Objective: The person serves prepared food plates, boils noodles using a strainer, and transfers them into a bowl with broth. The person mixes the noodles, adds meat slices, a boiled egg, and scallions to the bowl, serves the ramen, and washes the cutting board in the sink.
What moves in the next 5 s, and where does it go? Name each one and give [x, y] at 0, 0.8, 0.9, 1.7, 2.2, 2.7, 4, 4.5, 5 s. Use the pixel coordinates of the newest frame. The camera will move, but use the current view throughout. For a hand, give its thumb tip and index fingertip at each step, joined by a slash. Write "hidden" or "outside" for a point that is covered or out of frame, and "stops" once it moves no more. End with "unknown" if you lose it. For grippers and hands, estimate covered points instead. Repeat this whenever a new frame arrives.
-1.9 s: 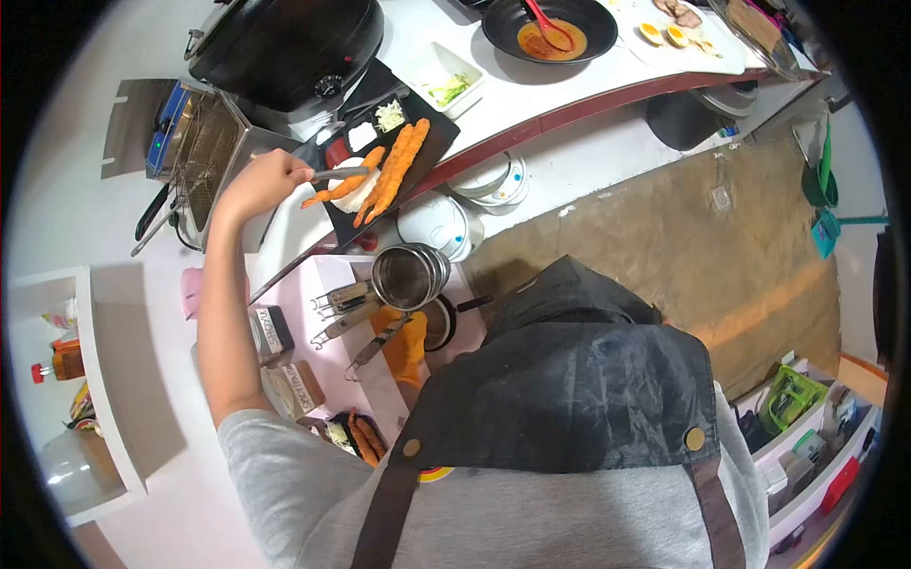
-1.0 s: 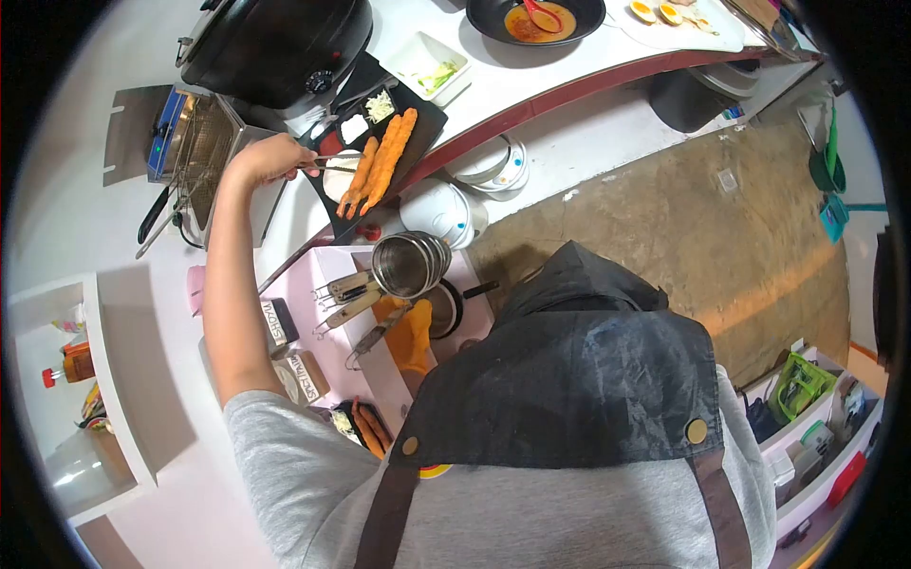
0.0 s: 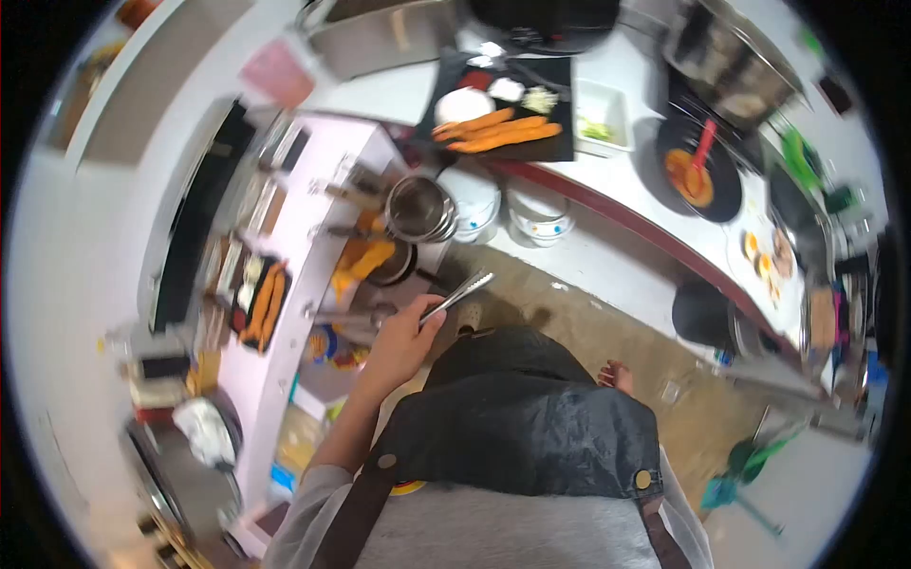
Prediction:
metal tongs: [457, 296] [230, 430] [221, 446] stops
black compartment tray with shrimp: [260, 302] [260, 302] [260, 302] [260, 302] [262, 313] [252, 423] hidden hidden hidden
left hand: [442, 314]/[439, 305] [230, 461]/[228, 457] [219, 465]/[217, 463] [244, 354]/[251, 349] [250, 351]/[251, 350] [251, 464]/[252, 460] unknown
right hand: [611, 362]/[607, 361] [545, 357]/[544, 358] [535, 365]/[536, 365] [507, 379]/[510, 375] [534, 401]/[537, 398] [550, 422]/[554, 419] unknown

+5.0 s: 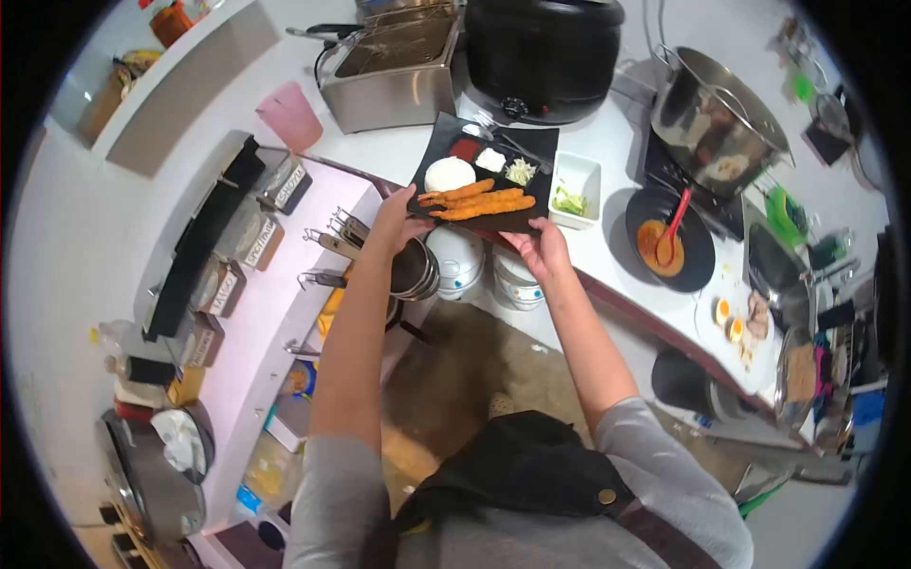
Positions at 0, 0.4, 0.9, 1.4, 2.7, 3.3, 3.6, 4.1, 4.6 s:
breaded fried shrimp: [461, 191] [445, 219] [355, 397] outside hidden hidden hidden hidden hidden
black square plate with rice and shrimp: [484, 176] [462, 199] [357, 349] [249, 547] outside hidden hidden hidden hidden
left hand: [409, 192]/[410, 191] [390, 232]/[391, 220] [250, 503]/[232, 474] outside unknown
right hand: [532, 217]/[524, 208] [522, 246]/[514, 225] [449, 421]/[430, 384] outside outside unknown

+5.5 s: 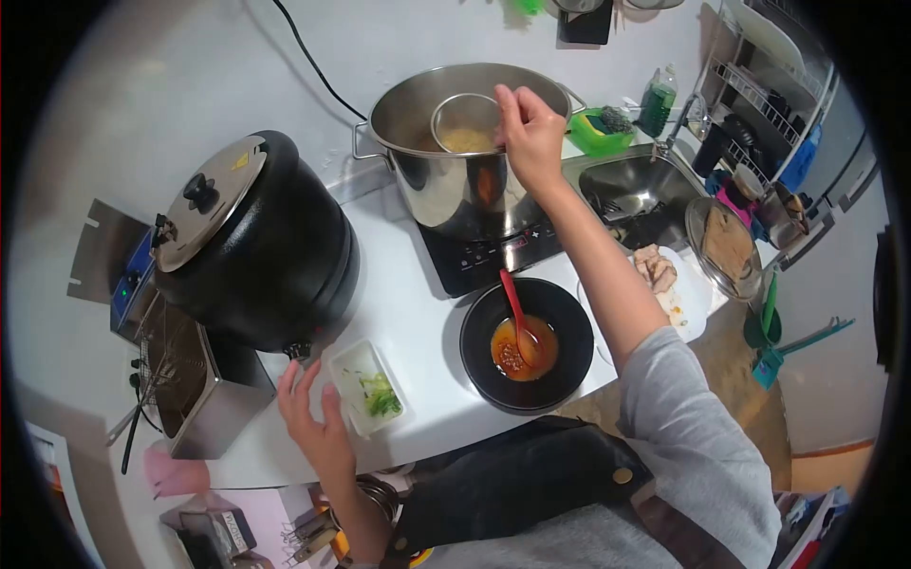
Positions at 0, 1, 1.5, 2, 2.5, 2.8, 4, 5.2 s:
wooden-handled noodle strainer: [470, 125] outside outside outside [464, 130] [470, 173] hidden [511, 117]
yellow noodles: [467, 139] outside outside outside hidden hidden hidden [530, 118]
thin metal utensil: hidden hidden hidden hidden hidden [164, 515] [123, 514] hidden
left hand: [328, 388]/[318, 367] [317, 404]/[311, 383] [320, 413]/[316, 393] [326, 408]/[321, 387] [317, 433]/[309, 413] [193, 499]/[184, 490] [111, 528]/[109, 528] [466, 114]/[462, 112]

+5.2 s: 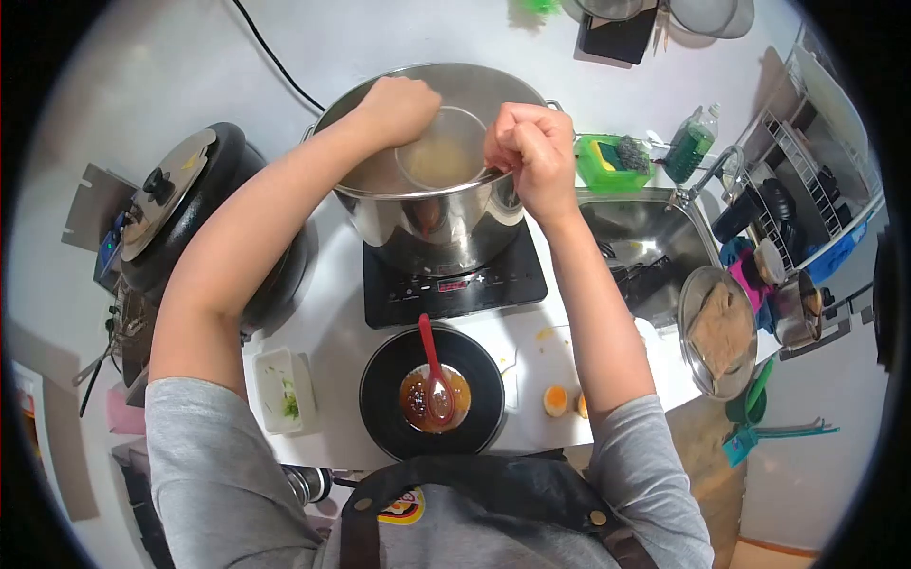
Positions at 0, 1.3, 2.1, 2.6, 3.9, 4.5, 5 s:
wooden-handled noodle strainer: [443, 148] [265, 196] [399, 141] [476, 144] [409, 92] [394, 147] [389, 127]
yellow noodles: [443, 159] [270, 226] [385, 129] [470, 165] [411, 84] [393, 178] [391, 139]
left hand: [413, 131]/[412, 127] [84, 441]/[80, 443] [79, 479]/[68, 471] [518, 324]/[512, 308] [265, 39]/[310, 84] [310, 81]/[322, 134] [446, 371]/[408, 329]
right hand: [508, 131]/[509, 157] [467, 256]/[431, 221] [401, 438]/[429, 437] [493, 429]/[511, 427] [550, 312]/[553, 284] [518, 296]/[515, 272] [411, 327]/[378, 291]

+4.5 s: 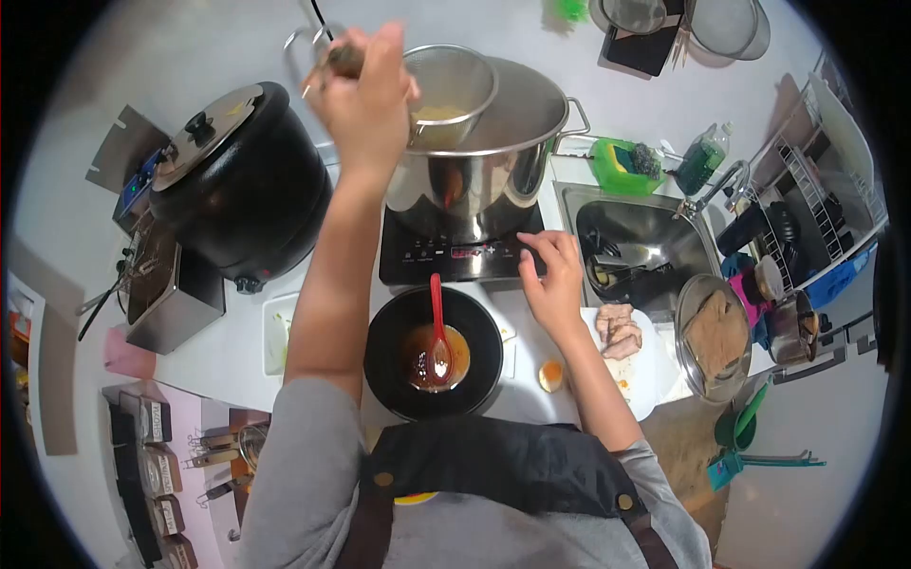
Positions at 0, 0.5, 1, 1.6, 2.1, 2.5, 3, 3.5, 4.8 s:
wooden-handled noodle strainer: [443, 94] [441, 98] [437, 98] [433, 98] [435, 99] [436, 99] [467, 29] [419, 211] [374, 300]
yellow noodles: [438, 117] [441, 108] [452, 102] [454, 104] [450, 105] [440, 114] [455, 69] [423, 186] [439, 367]
left hand: [389, 36]/[389, 76] [459, 283]/[432, 241] [414, 124]/[406, 123] [430, 122]/[420, 125] [421, 113]/[414, 116] [421, 284]/[436, 212] [357, 0]/[352, 72] outside/[319, 567] [436, 494]/[434, 490]
right hand: [526, 256]/[525, 234] [430, 255]/[409, 211] [415, 264]/[385, 233] [417, 261]/[392, 226] [417, 261]/[392, 226] [429, 254]/[417, 209] [558, 283]/[559, 255] [577, 342]/[574, 322] [457, 471]/[417, 487]

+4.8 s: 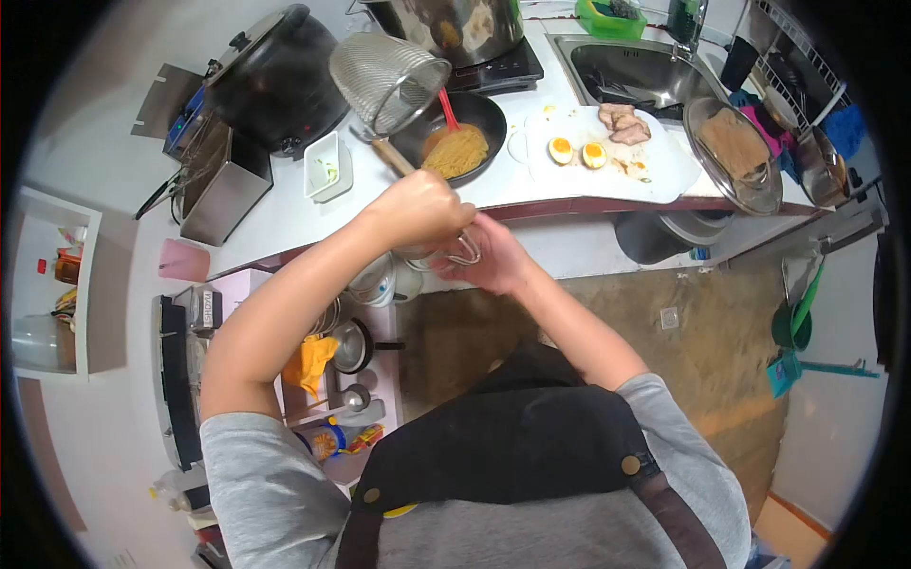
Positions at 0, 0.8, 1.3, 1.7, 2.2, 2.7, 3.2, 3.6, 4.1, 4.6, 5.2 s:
wooden-handled noodle strainer: [387, 85] [263, 303] [315, 320] [315, 320] [315, 320] [315, 320] [315, 320] [315, 320] [315, 320] [315, 320] hidden
steel pot lid: [732, 155] [732, 155] [732, 155] [732, 155] [732, 155] [732, 155] [732, 155] [731, 150] [737, 169] outside outside
brown cloth: [735, 144] [735, 144] [735, 144] [735, 144] [735, 144] [735, 144] [735, 144] [736, 143] [744, 164] outside outside
left hand: [449, 228]/[445, 219] [181, 298]/[190, 306] [236, 333]/[225, 343] [156, 293]/[158, 296] unknown
right hand: [471, 210]/[432, 229] [432, 284]/[420, 298] [456, 56]/[452, 48] [529, 80]/[509, 57] [526, 74]/[527, 30] [537, 81]/[550, 44] [541, 90]/[551, 54] [700, 98]/[719, 93] [733, 137]/[745, 126] outside outside

